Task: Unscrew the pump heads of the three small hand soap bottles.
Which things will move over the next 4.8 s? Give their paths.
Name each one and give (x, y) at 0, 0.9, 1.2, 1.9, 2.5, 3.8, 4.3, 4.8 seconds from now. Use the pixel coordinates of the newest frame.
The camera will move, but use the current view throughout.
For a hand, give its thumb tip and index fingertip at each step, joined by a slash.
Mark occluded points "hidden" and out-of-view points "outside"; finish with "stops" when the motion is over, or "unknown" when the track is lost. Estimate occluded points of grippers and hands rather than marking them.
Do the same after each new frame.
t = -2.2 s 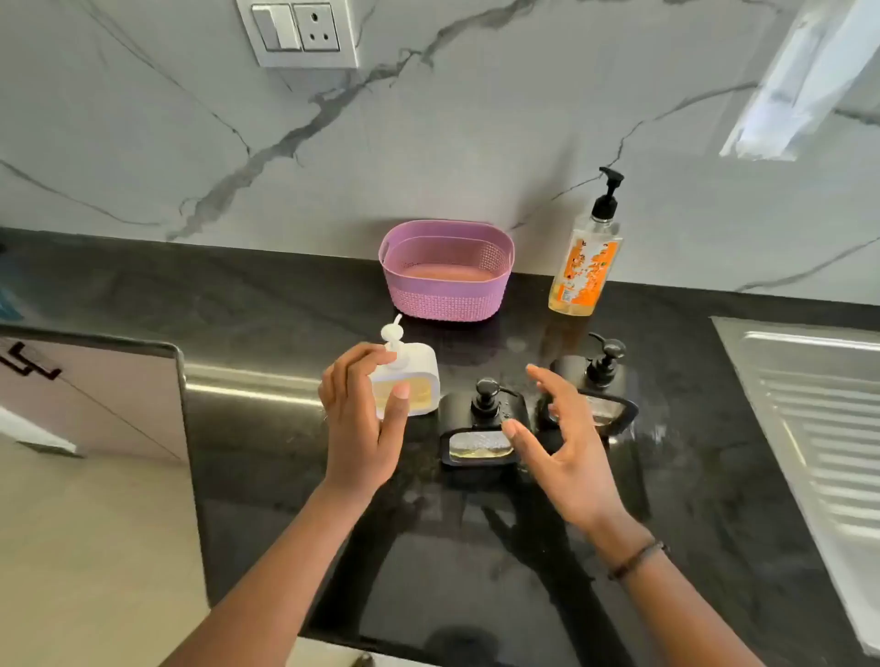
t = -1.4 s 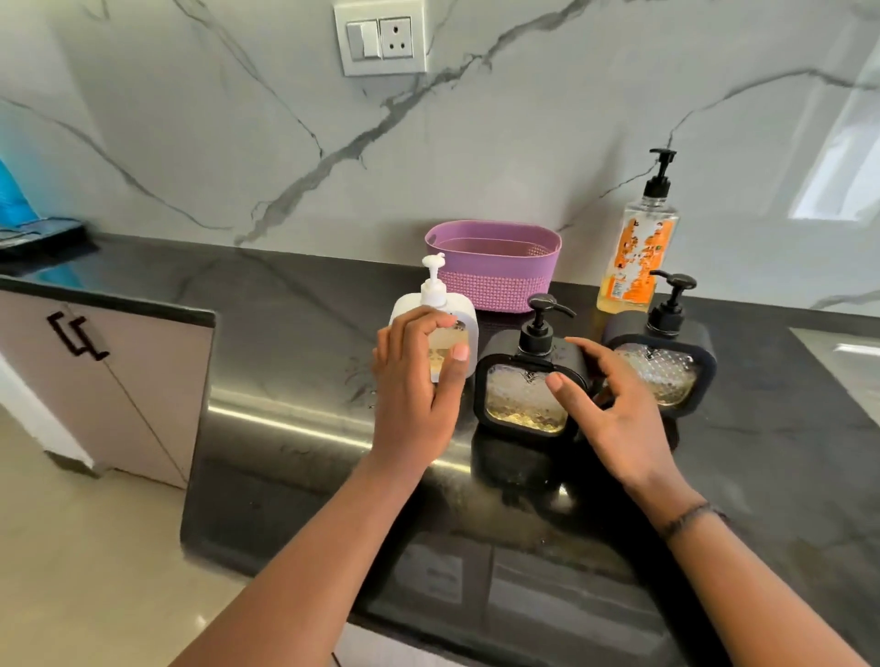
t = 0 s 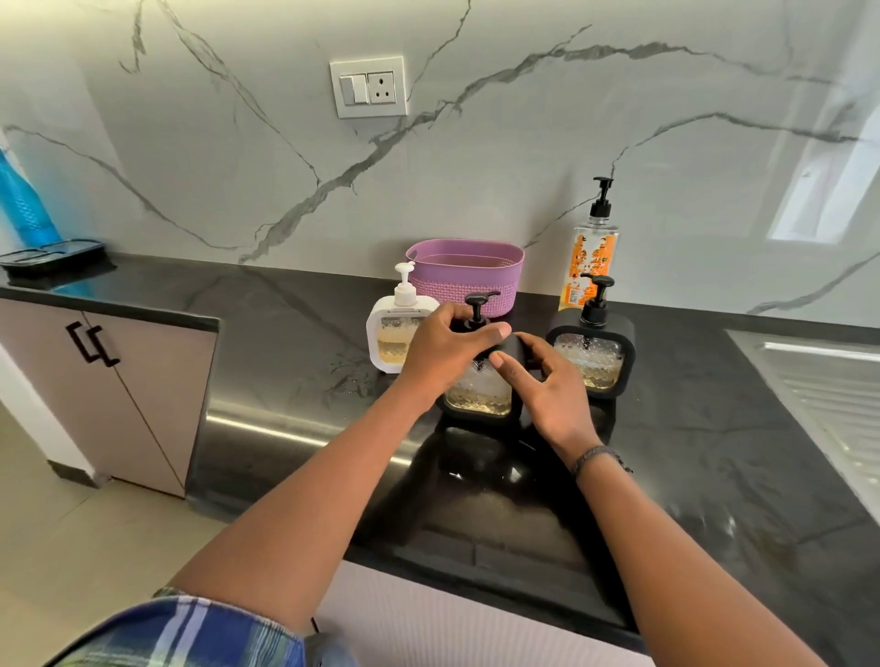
short black pump head: (477, 316) (485, 325) (490, 330) (492, 320) (484, 327) (268, 388) (303, 393) (303, 393)
left hand: (508, 326)/(484, 324) (511, 319)/(488, 318) (499, 315)/(504, 316) (501, 326)/(491, 316) (498, 336)/(490, 324) (299, 387)/(276, 367) (338, 370)/(313, 337) (566, 314)/(554, 303)
right hand: (494, 353)/(504, 339) (502, 357)/(512, 336) (501, 360)/(515, 335) (501, 357)/(517, 337) (496, 365)/(508, 348) (483, 366)/(500, 341) (573, 328)/(601, 315) (579, 338)/(619, 325)

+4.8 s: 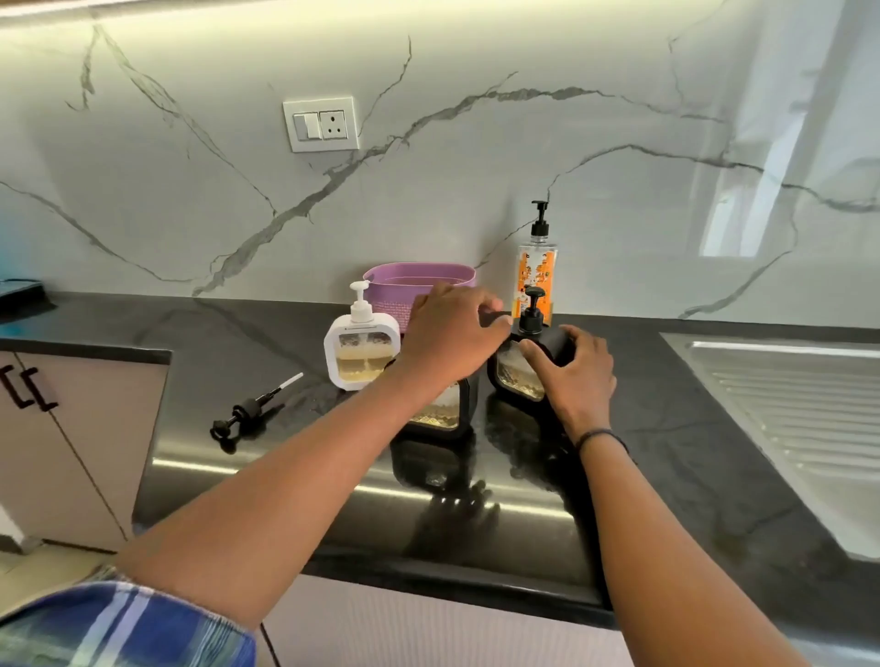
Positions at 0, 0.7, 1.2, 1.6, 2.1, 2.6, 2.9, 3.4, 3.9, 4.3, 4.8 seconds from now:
small black square soap bottle: (528, 367) (528, 368) (529, 363) (532, 362) (531, 363) (533, 362) (530, 360) (483, 379) (453, 379) (454, 357) (454, 357)
short black pump head: (532, 315) (531, 309) (531, 311) (530, 308) (527, 310) (527, 303) (518, 258) (281, 320) (268, 414) hidden hidden
left hand: (507, 317)/(497, 309) (545, 326)/(512, 317) (536, 317)/(517, 315) (547, 318)/(518, 318) (537, 324)/(524, 317) (537, 322)/(512, 319) (530, 265)/(509, 263) (317, 333)/(309, 311) (282, 419)/(261, 402) (318, 374)/(304, 354) (372, 302)/(369, 318)
right hand: (524, 341)/(560, 329) (522, 336)/(545, 342) (521, 335)/(547, 341) (520, 335)/(546, 338) (516, 335)/(542, 338) (514, 336)/(541, 340) (515, 338)/(541, 343) (488, 349)/(513, 330) (484, 349)/(511, 325) (442, 374)/(463, 349) (456, 363)/(485, 357)

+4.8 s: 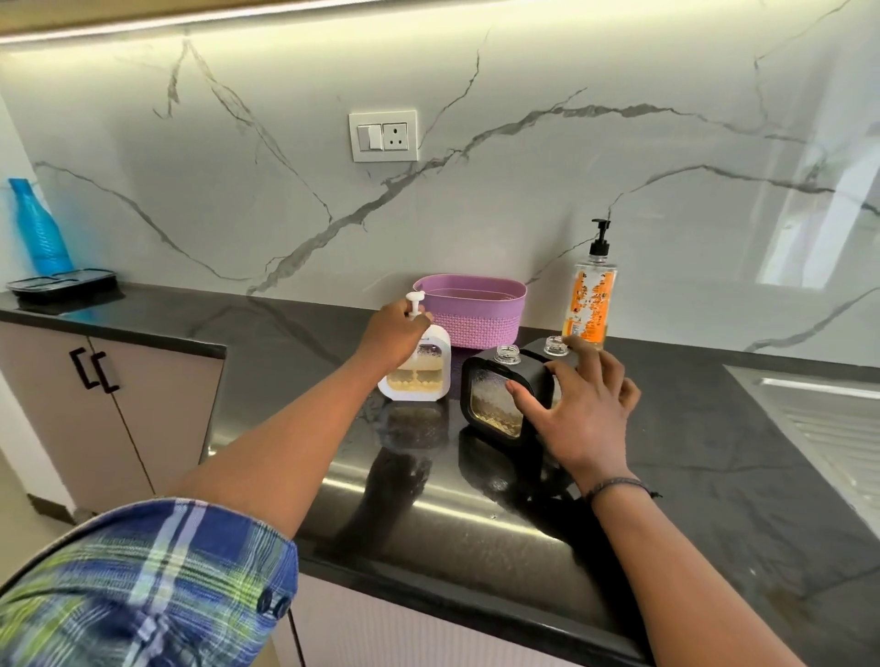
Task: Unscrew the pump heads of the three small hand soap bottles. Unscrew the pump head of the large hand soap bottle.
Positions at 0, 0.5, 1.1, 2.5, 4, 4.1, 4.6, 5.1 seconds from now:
small black square soap bottle: (500, 399) (500, 399) (500, 399) (500, 399) (500, 399) (500, 399) (500, 399) (518, 382)
small white square soap bottle: (418, 366) (451, 407) (463, 412) (469, 411) (466, 408) (465, 408) (471, 400) (480, 370)
white pump head: (415, 309) (452, 341) (469, 350) (467, 333) (339, 422) (339, 424) (331, 428) (331, 428)
left hand: (427, 314)/(424, 329) (461, 348)/(471, 349) (470, 355)/(473, 342) (489, 338)/(473, 335) (343, 433)/(329, 403) (341, 433)/(324, 398) (514, 427)/(439, 368) (520, 395)/(463, 346)
right hand: (513, 383)/(541, 378) (476, 398)/(499, 356) (476, 396)/(492, 366) (477, 396)/(499, 362) (476, 399)/(502, 360) (486, 389)/(510, 354) (570, 359)/(596, 345) (546, 367)/(572, 355)

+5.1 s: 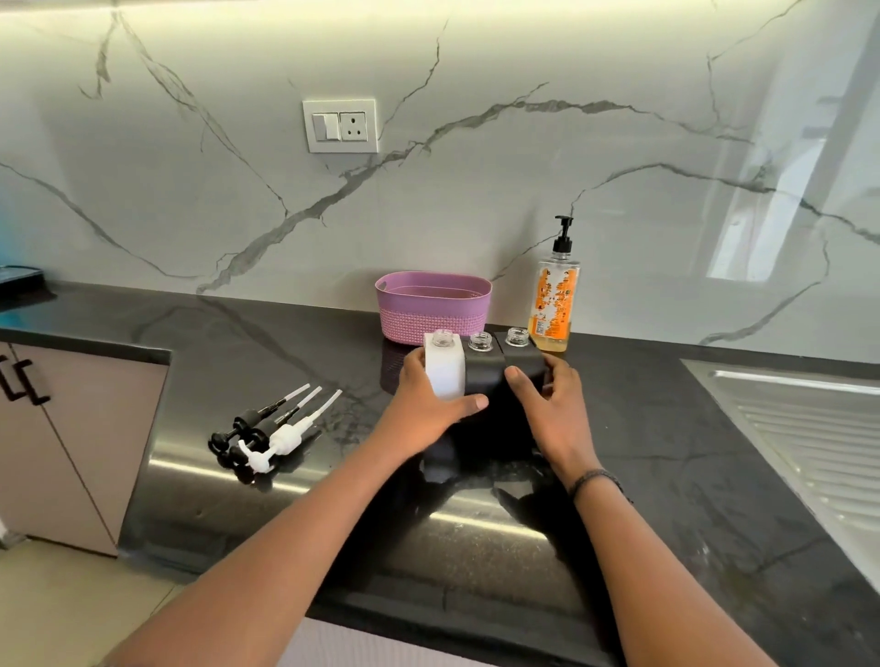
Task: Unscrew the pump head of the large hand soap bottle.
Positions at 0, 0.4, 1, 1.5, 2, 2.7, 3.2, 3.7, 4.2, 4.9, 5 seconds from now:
small black square soap bottle: (483, 385) (467, 367) stops
small black square soap bottle: (521, 381) (508, 372) (505, 395) stops
small white square soap bottle: (444, 373) (435, 359) (431, 351) (433, 351) (432, 366) stops
large clear soap bottle with orange label: (554, 303) (554, 303) (554, 296) (568, 314) (584, 423) (573, 434) (586, 436) stops
black pump head with long white tube: (562, 241) (562, 241) (562, 241) (577, 251) (606, 318) (599, 316) (622, 321) (617, 314) (605, 319) (616, 319) (615, 315)
left hand: (485, 397)/(427, 347) (468, 373)/(424, 335) (454, 346)/(422, 320) (460, 349)/(424, 320) (466, 347)/(453, 323) (615, 314)/(610, 328) (640, 311)/(637, 319) (652, 312)/(625, 323) (654, 320)/(619, 317) (615, 321)/(597, 316) (624, 324)/(618, 316)
right hand: (511, 368)/(537, 355) (503, 369)/(527, 350) (527, 323)/(573, 311) (536, 331)/(572, 323) (538, 448)/(590, 422) (537, 455)/(592, 414) (542, 451)/(606, 416) (543, 446)/(607, 411) stops

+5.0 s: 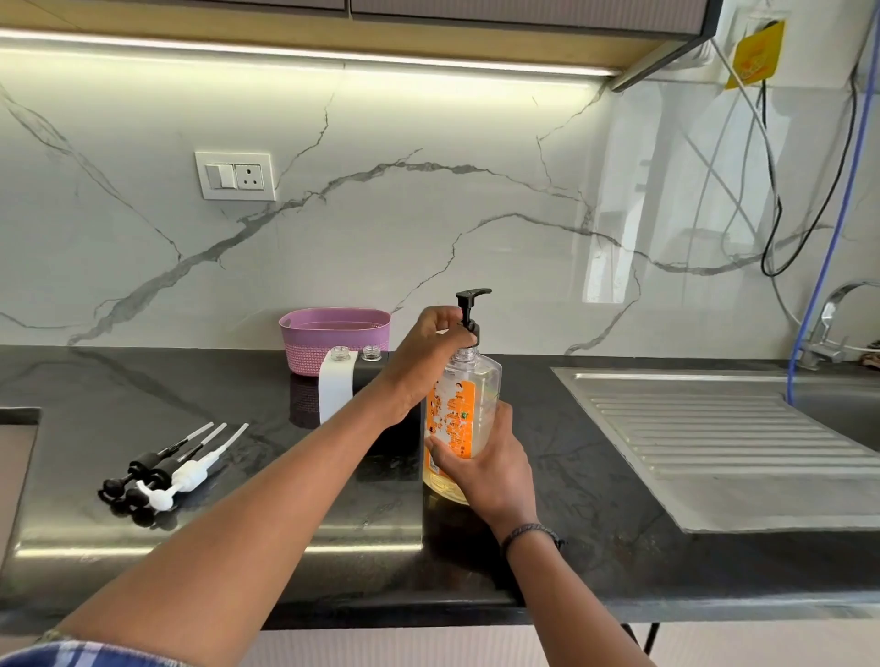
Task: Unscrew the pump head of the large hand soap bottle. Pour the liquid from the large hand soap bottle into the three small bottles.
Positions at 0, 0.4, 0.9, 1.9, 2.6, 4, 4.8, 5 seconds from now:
small black square soap bottle: (403, 437) (403, 437) (403, 437) (403, 437) hidden (373, 353) (364, 365) (364, 366)
large clear soap bottle with orange label: (461, 426) (459, 422) (411, 415) (298, 414) (381, 422) (474, 357) (470, 365) (472, 364)
black pump head with long white tube: (467, 329) (440, 248) (184, 204) (80, 459) (132, 452) stops
left hand: (476, 335)/(475, 330) (451, 247)/(447, 247) (209, 210)/(213, 205) (113, 454)/(78, 455) (140, 442)/(120, 426) (412, 391)/(382, 379) (390, 383)/(394, 359) (390, 384)/(394, 359)
right hand: (428, 438)/(477, 409) (427, 438)/(476, 407) (376, 432)/(432, 401) (258, 435)/(319, 397) (352, 438)/(403, 406) (460, 375)/(482, 340) (471, 386)/(473, 341) (474, 382)/(473, 339)

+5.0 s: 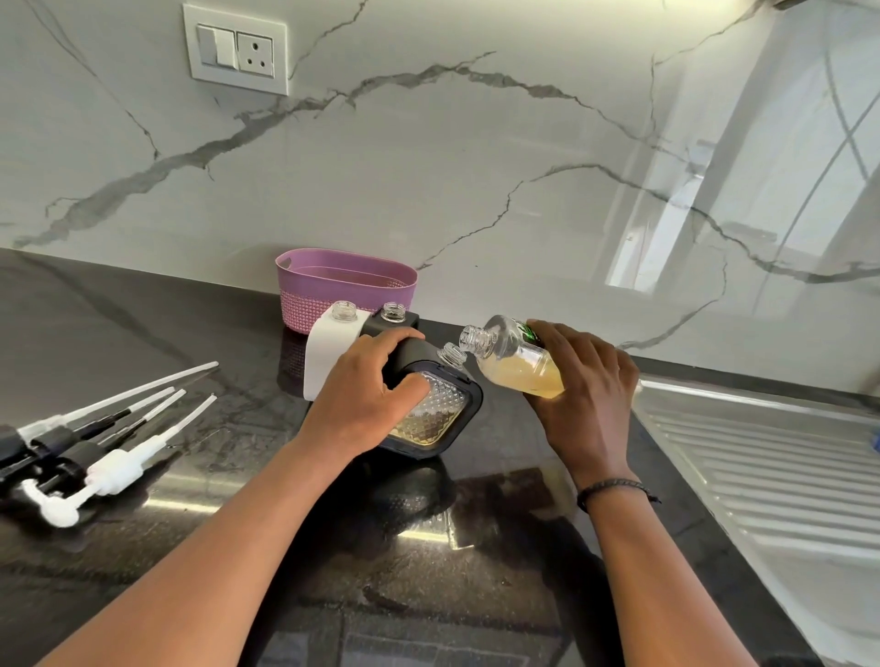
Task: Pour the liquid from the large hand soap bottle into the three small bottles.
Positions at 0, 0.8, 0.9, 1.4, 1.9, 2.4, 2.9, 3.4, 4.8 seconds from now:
small black square soap bottle: (386, 325) (386, 325) (386, 325) (386, 325) (386, 325) (386, 325) hidden hidden (390, 441)
small black square soap bottle: (430, 400) (434, 403) (433, 404) (434, 404) (434, 402) (455, 391) (397, 345) (389, 342) (466, 429)
large clear soap bottle with orange label: (529, 360) (548, 358) (549, 359) (550, 355) (522, 367) (551, 375) (473, 410) (461, 391) (531, 378)
left hand: (420, 377)/(428, 340) (418, 377)/(426, 338) (419, 377)/(426, 337) (421, 378)/(428, 339) (420, 377)/(424, 344) (447, 387)/(415, 348) (406, 345)/(366, 321) (406, 349)/(362, 321) (382, 430)/(369, 361)
right hand: (527, 384)/(538, 327) (541, 375)/(542, 322) (544, 374)/(543, 322) (544, 370)/(543, 318) (520, 391)/(530, 334) (522, 362)/(558, 330) (445, 409)/(486, 355) (437, 383)/(483, 347) (533, 406)/(519, 336)

